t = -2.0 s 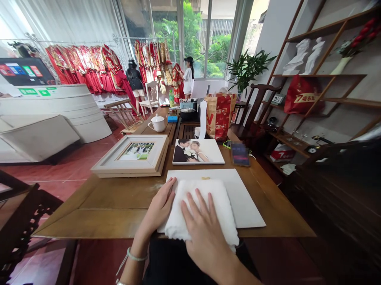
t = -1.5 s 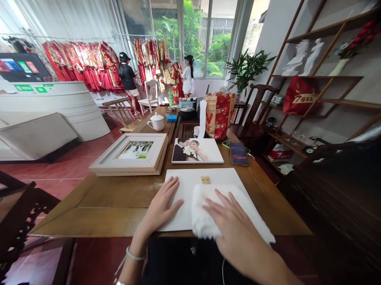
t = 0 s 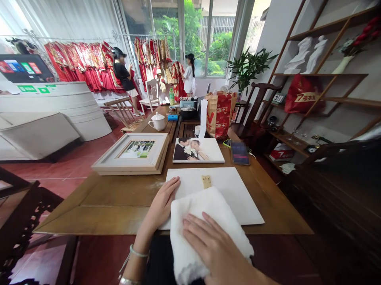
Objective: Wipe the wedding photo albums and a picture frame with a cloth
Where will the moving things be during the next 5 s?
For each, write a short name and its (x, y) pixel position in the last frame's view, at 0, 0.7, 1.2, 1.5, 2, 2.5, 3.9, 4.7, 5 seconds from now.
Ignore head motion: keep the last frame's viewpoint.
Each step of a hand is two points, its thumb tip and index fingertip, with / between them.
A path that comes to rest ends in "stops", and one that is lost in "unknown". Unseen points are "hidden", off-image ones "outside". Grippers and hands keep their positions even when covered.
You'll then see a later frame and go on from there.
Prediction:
folded white cloth: (205, 228) (203, 204) (247, 189) (220, 174) (216, 212) (234, 183) (254, 219) (224, 204) (238, 208)
right hand: (200, 264)/(179, 233) (196, 231)/(179, 202) (252, 210)/(229, 186) (215, 188)/(202, 171) (238, 246)/(201, 217) (234, 201)/(216, 179) (268, 249)/(231, 214) (226, 235)/(198, 200) (241, 232)/(213, 199)

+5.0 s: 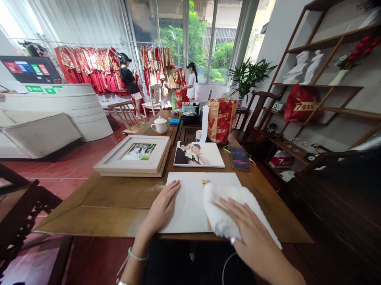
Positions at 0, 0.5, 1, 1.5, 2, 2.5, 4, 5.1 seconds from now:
folded white cloth: (237, 212) (209, 199) (213, 216) (219, 235) (203, 177) (195, 174) (202, 183) (247, 222)
right hand: (240, 237)/(213, 202) (193, 220)/(189, 192) (203, 242)/(189, 212) (223, 259)/(194, 244) (195, 186)/(188, 181) (189, 186)/(183, 183) (195, 203)/(184, 184) (254, 258)/(221, 218)

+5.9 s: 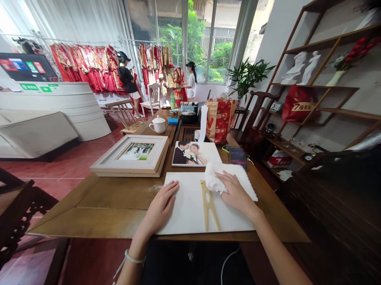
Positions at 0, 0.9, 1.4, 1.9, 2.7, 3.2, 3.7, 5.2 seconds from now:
folded white cloth: (229, 180) (217, 181) (236, 204) (207, 178) (199, 212) (218, 207) (180, 172) (244, 203)
right hand: (223, 193)/(212, 177) (210, 195)/(200, 177) (246, 231)/(218, 205) (202, 194)/(191, 178) (183, 231)/(181, 207) (219, 229)/(199, 208) (170, 180)/(171, 179) (243, 223)/(219, 194)

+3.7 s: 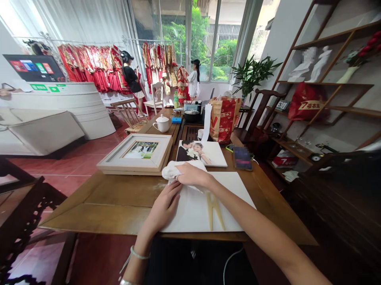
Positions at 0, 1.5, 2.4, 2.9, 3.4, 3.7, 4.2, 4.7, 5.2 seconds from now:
folded white cloth: (185, 171) (250, 203) (253, 192) (236, 187) (245, 182) (227, 178) (238, 197) (206, 185) (217, 200)
right hand: (175, 178)/(176, 177) (249, 224)/(224, 193) (256, 210)/(233, 187) (240, 207)/(217, 186) (247, 197)/(229, 179) (227, 194)/(208, 177) (247, 219)/(217, 196) (204, 206)/(187, 187) (214, 223)/(196, 197)

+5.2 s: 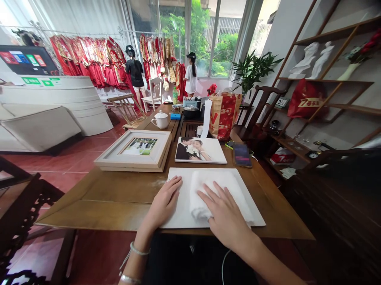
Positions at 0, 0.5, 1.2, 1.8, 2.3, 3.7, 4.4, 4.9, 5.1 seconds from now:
folded white cloth: (218, 197) (212, 239) (187, 171) (219, 173) (210, 208) (255, 200) (219, 184) (245, 180) (225, 175)
right hand: (214, 220)/(196, 194) (199, 261)/(181, 246) (183, 180)/(171, 175) (218, 185)/(205, 172) (213, 235)/(186, 208) (263, 224)/(234, 196) (220, 207)/(198, 184) (243, 193)/(229, 176) (223, 184)/(212, 169)

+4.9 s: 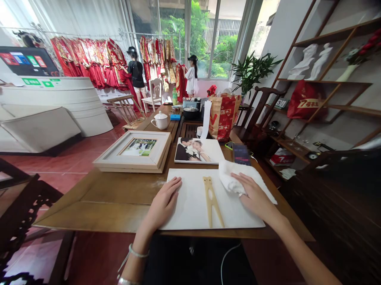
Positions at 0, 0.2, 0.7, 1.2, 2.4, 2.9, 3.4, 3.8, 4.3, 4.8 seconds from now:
folded white cloth: (244, 181) (224, 176) (215, 207) (218, 197) (227, 202) (251, 224) (239, 176) (231, 189) (231, 197) (211, 203)
right hand: (242, 194)/(228, 177) (222, 185)/(212, 170) (229, 240)/(194, 213) (212, 211)/(200, 188) (231, 227)/(204, 200) (269, 259)/(234, 230) (237, 188)/(223, 174) (236, 212)/(211, 191) (229, 217)/(207, 190) (203, 228)/(185, 202)

